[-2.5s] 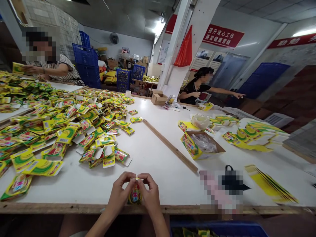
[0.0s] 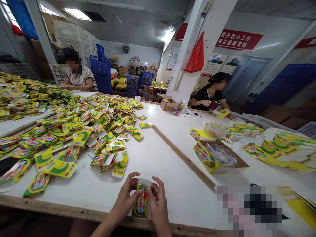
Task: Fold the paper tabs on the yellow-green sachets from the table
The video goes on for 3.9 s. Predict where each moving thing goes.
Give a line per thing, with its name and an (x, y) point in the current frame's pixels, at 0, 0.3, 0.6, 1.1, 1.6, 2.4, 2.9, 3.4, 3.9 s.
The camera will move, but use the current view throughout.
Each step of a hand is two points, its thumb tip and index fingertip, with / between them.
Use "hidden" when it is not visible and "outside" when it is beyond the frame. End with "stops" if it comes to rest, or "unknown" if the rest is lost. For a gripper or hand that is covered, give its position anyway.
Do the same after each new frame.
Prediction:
left hand: (143, 188)/(141, 176) (142, 188)/(143, 187) (142, 187)/(143, 186) (141, 184)/(143, 185) (141, 185)/(144, 185) (141, 184)/(144, 187) (141, 188)/(144, 187) (143, 189)/(142, 188) (141, 186)/(141, 188)
right hand: (149, 187)/(150, 179) (145, 189)/(144, 187) stops

